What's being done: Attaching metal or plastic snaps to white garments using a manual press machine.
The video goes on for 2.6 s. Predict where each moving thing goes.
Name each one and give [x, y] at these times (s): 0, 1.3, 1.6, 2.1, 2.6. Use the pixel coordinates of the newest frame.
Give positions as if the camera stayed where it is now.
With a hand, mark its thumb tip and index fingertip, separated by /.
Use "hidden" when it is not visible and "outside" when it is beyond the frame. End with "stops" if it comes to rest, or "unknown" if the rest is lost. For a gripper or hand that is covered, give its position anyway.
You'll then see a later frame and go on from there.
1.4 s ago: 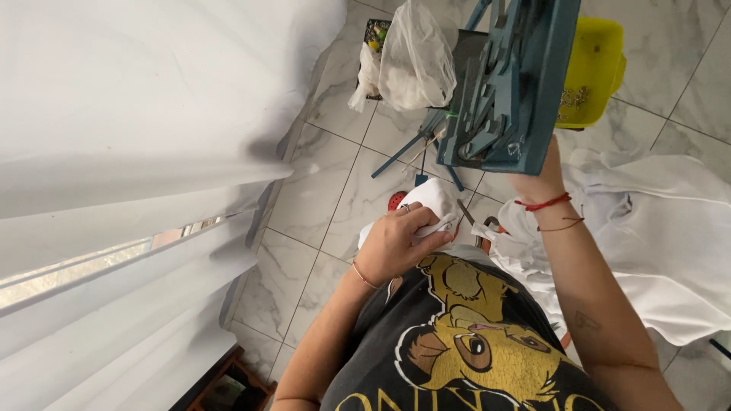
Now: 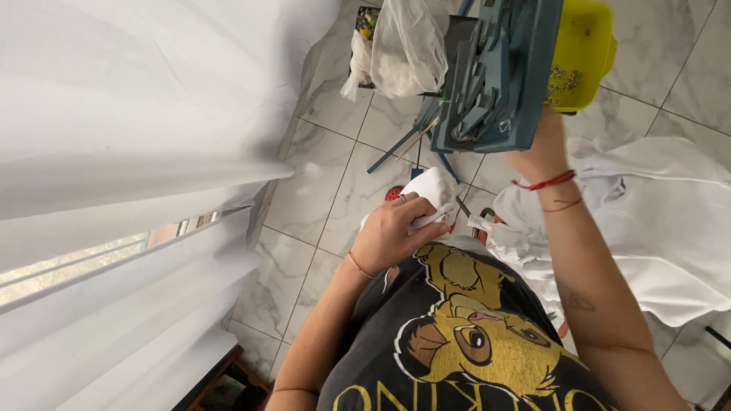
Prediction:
white baby garment with bear print: [429, 194] [604, 281] [688, 340] outside [686, 264]
left hand: [445, 228]/[429, 223] [563, 278]/[591, 257] [582, 224]/[626, 210] outside/[724, 224] [671, 219]/[685, 161]
right hand: [502, 97]/[509, 101] [657, 293]/[678, 277] outside outside [708, 317]/outside

